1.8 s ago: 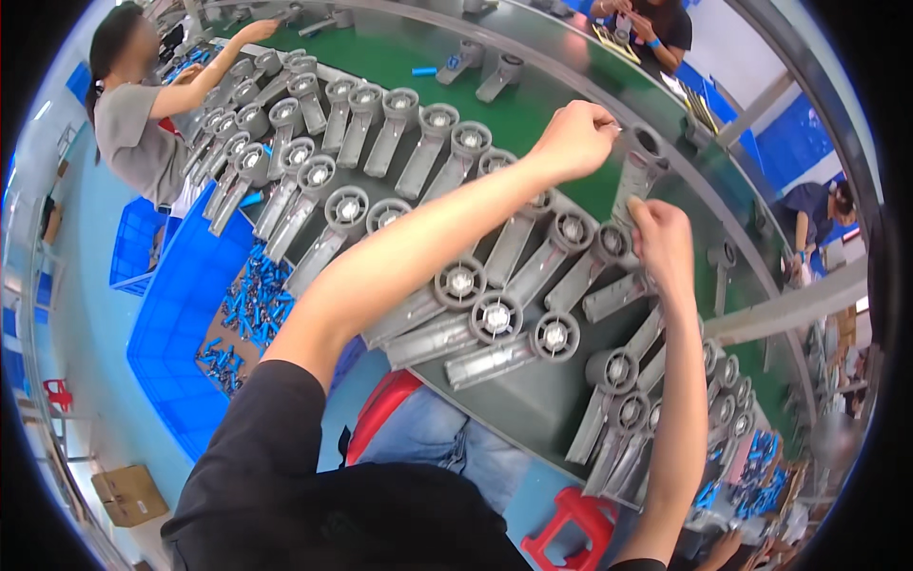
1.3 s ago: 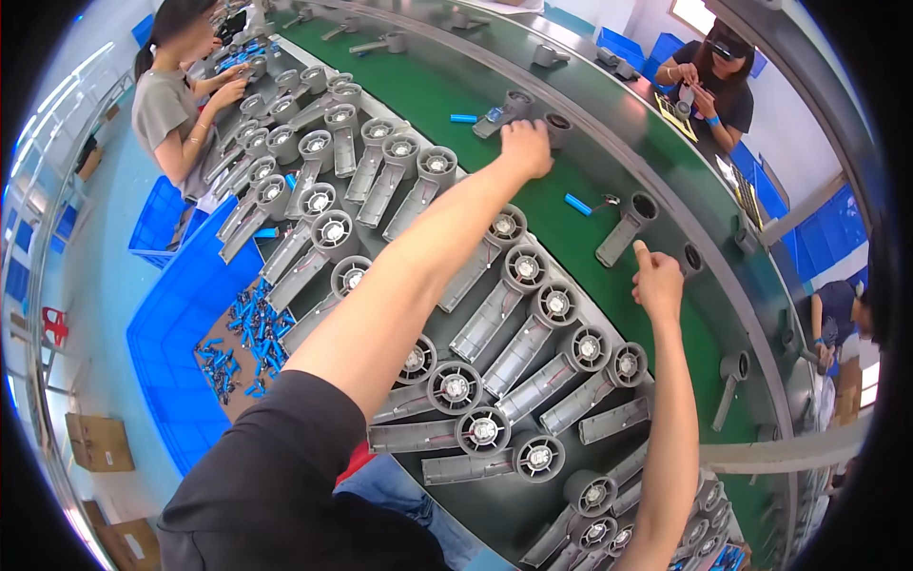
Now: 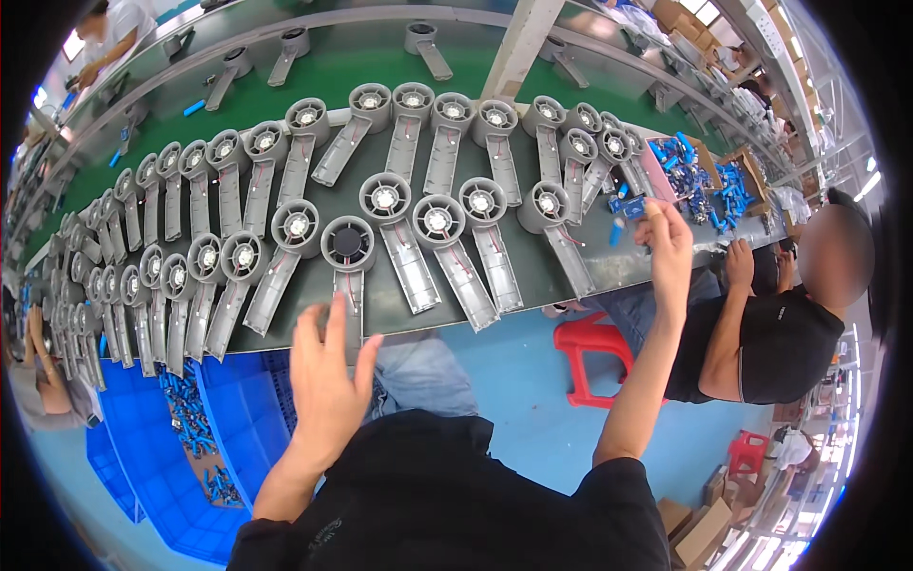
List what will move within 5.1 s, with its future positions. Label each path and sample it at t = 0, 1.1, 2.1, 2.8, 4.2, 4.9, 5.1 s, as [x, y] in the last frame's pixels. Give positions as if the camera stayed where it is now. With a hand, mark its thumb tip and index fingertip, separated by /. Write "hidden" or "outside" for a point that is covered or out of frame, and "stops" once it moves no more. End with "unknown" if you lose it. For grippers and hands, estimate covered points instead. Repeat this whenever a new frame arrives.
grey handheld fan housing, black rotor: [348, 268] [346, 271] [348, 275] [342, 276] [237, 77] [217, 80] [217, 80]
grey handheld fan housing, black rotor: [290, 54] [290, 54] [290, 54] [290, 54] [290, 54] [186, 85] [191, 85]
blue battery with circuit board: [625, 218] hidden [339, 294] [341, 293] [259, 68] [192, 110] [192, 110]
left hand: [367, 337]/[340, 293] [361, 319]/[353, 314] [329, 309]/[324, 271] [335, 309]/[327, 273] [250, 62]/[264, 68] [183, 86]/[173, 96] [185, 84]/[173, 95]
right hand: [648, 206]/[637, 203] [379, 289]/[363, 277] [353, 290]/[350, 281] [348, 289]/[345, 278] [306, 102]/[325, 125] [300, 67]/[320, 72] [349, 70]/[371, 74]

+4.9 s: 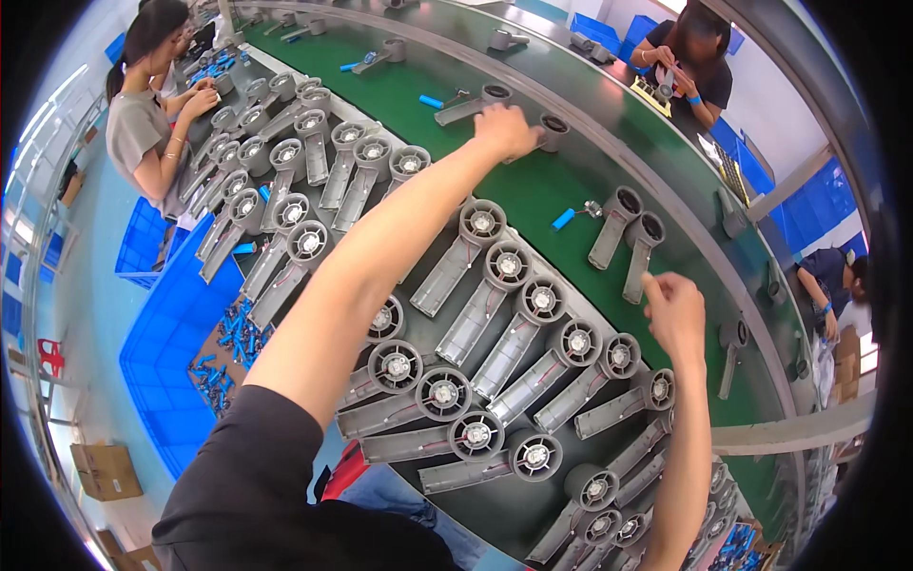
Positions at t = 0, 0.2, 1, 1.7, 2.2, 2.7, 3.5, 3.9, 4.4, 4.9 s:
grey handheld fan housing, black rotor: [542, 136] [543, 137] [515, 532] [519, 534] stops
blue battery with circuit board: hidden hidden hidden outside [533, 555] [462, 505] [487, 498] [498, 502] [489, 510] [488, 505]
left hand: [535, 126]/[516, 120] [537, 125]/[514, 114] [437, 561]/[490, 547] [480, 537]/[495, 512] [517, 569]/[534, 553] [460, 520]/[477, 511] [492, 516]/[507, 507] [484, 517]/[513, 505] [473, 523]/[507, 511] [475, 513]/[506, 505]
right hand: [647, 275]/[651, 292] [677, 351]/[682, 365] [668, 570]/[669, 566] outside/[700, 570] outside/[543, 560] [498, 543]/[506, 532] [508, 518]/[515, 512] stops

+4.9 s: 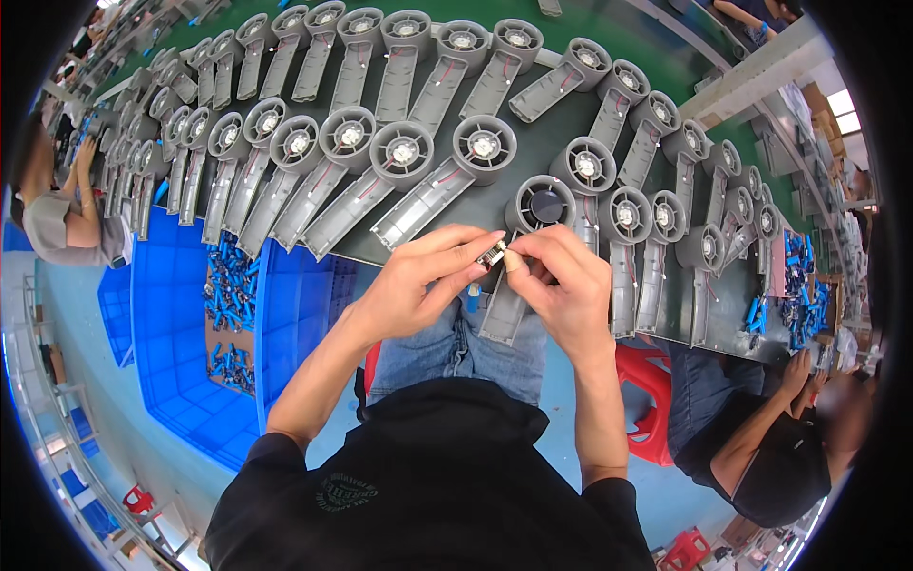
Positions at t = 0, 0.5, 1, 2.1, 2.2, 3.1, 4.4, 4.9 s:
grey handheld fan housing, black rotor: [528, 238] [526, 236] [550, 209] outside stops
grey handheld fan housing, black rotor: outside outside outside outside outside [473, 226] [520, 237] [518, 234]
blue battery with circuit board: [489, 260] [493, 254] [504, 175] outside stops
blue battery with circuit board: hidden hidden hidden hidden hidden [741, 302] hidden [464, 238]
left hand: [474, 269]/[499, 237] [475, 267]/[502, 236] [474, 152]/[517, 162] outside outside [447, 302]/[468, 255] [486, 270]/[492, 248] [477, 243]/[488, 227]
right hand: [513, 255]/[520, 246] [510, 258]/[516, 251] [558, 306]/[557, 320] [613, 67]/[614, 77] [642, 93]/[641, 103] [737, 308]/[739, 316] [534, 283]/[533, 264] [510, 248]/[512, 235]

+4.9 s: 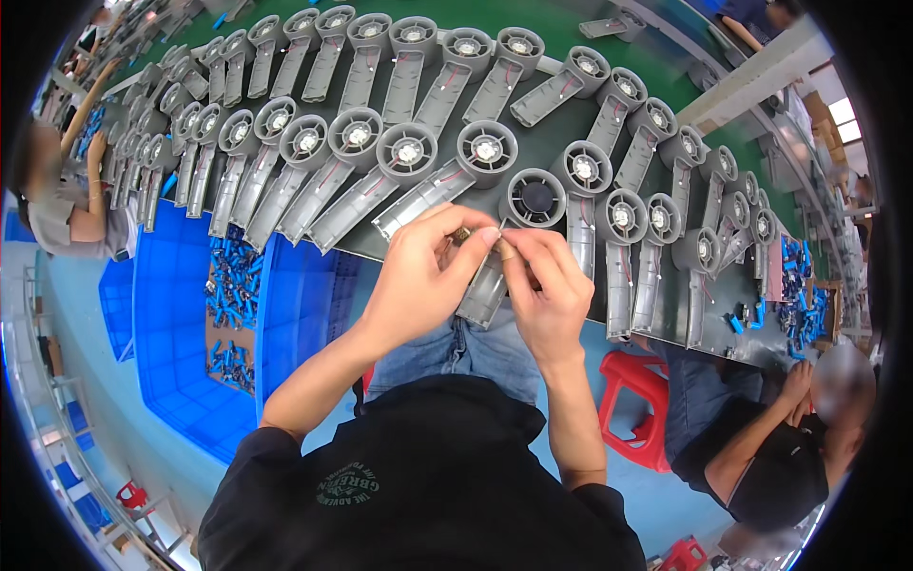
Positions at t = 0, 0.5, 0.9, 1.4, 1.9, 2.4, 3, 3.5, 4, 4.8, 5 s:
grey handheld fan housing, black rotor: [516, 231] [519, 230] [518, 230] [518, 232] [517, 229] [510, 228] [509, 234] outside outside outside outside
grey handheld fan housing, black rotor: outside outside outside outside outside outside outside outside outside [480, 154] [494, 220]
blue battery with circuit board: [464, 236] [485, 250] [481, 262] [484, 262] [483, 267] [475, 265] [475, 259] outside outside stops
left hand: [476, 240]/[488, 225] [479, 255]/[498, 216] [478, 266]/[495, 224] [475, 264]/[499, 229] [470, 256]/[493, 225] [468, 252]/[491, 223] [466, 242]/[493, 217] outside outside [382, 239]/[419, 184] [449, 300]/[473, 258]
right hand: [509, 246]/[511, 233] [513, 243]/[515, 233] [510, 245]/[514, 236] [512, 244]/[514, 237] [506, 244]/[515, 236] [503, 241]/[511, 232] [506, 298]/[516, 306] [508, 51]/[527, 91] outside/[433, 4] [740, 337]/[737, 343] [731, 335]/[739, 329]

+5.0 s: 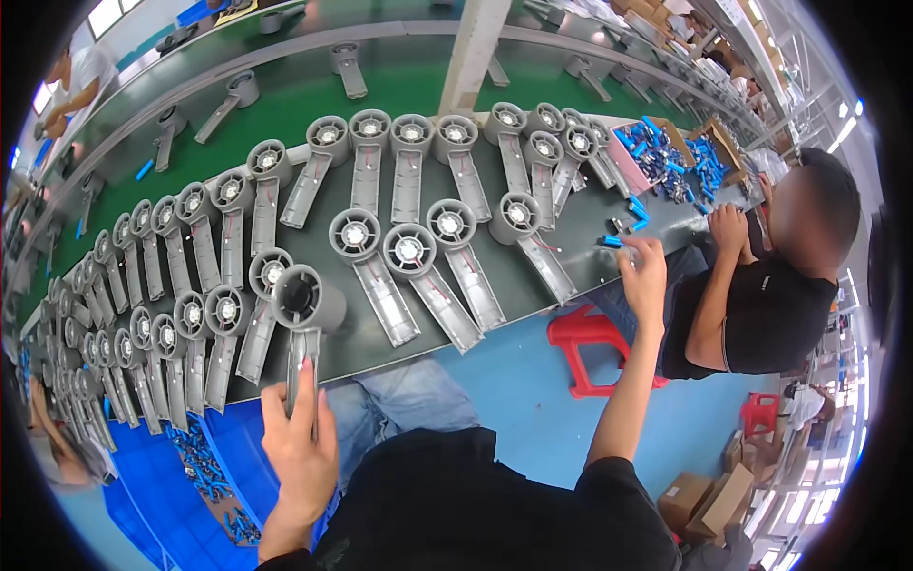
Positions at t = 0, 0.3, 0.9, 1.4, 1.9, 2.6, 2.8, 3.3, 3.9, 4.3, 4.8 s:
grey handheld fan housing, black rotor: [304, 328] [332, 316] [326, 322] [326, 322] [340, 322] stops
blue battery with circuit board: [613, 243] [621, 244] [615, 258] [326, 361] [284, 364] [310, 339] [307, 338] [312, 339] [317, 341] [324, 338] [326, 340]
left hand: [319, 400]/[310, 363] [359, 373]/[333, 341] [330, 375]/[312, 342] [317, 380]/[304, 352] [267, 357]/[279, 344] [311, 352]/[307, 315] [311, 348]/[309, 315] [321, 339]/[319, 334] [314, 344]/[292, 306] [321, 349]/[313, 314] [320, 347]/[315, 317]
right hand: [621, 250]/[626, 239] [634, 249]/[643, 236] [633, 255]/[623, 248] [361, 329]/[340, 313] [353, 340]/[349, 323] [338, 330]/[333, 320] [338, 333]/[336, 322] [334, 334]/[330, 322] [335, 330]/[333, 321] stops

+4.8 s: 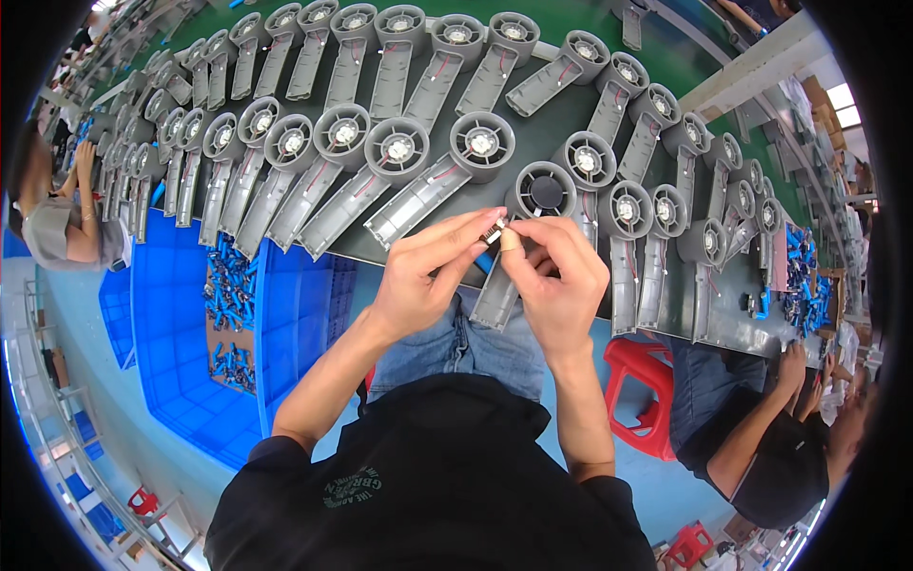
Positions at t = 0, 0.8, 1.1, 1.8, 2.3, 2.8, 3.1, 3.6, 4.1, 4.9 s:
grey handheld fan housing, black rotor: [526, 230] [528, 229] [531, 234] outside outside outside outside outside hidden hidden
grey handheld fan housing, white hub: outside outside outside outside outside [382, 52] [494, 231] [515, 226] [515, 226] [506, 239]
blue battery with circuit board: [491, 243] [493, 244] [494, 241] outside outside outside outside outside hidden hidden
blue battery with circuit board: hidden hidden hidden hidden hidden [748, 310] [754, 307] [631, 299] [563, 272] [472, 239]
left hand: [479, 246]/[497, 212] [479, 241]/[501, 215] [483, 230]/[507, 203] outside outside [309, 123]/[343, 41] [466, 302]/[490, 237] [539, 315]/[569, 261] [459, 272]/[473, 256] [466, 257]/[475, 221]
right hand: [511, 236]/[517, 227] [518, 244]/[531, 237] [515, 316]/[521, 331] outside/[536, 12] [554, 10]/[571, 22] [760, 308]/[760, 317] [747, 308]/[753, 308] [645, 326]/[655, 299] [528, 266]/[523, 248] [500, 255]/[501, 242]

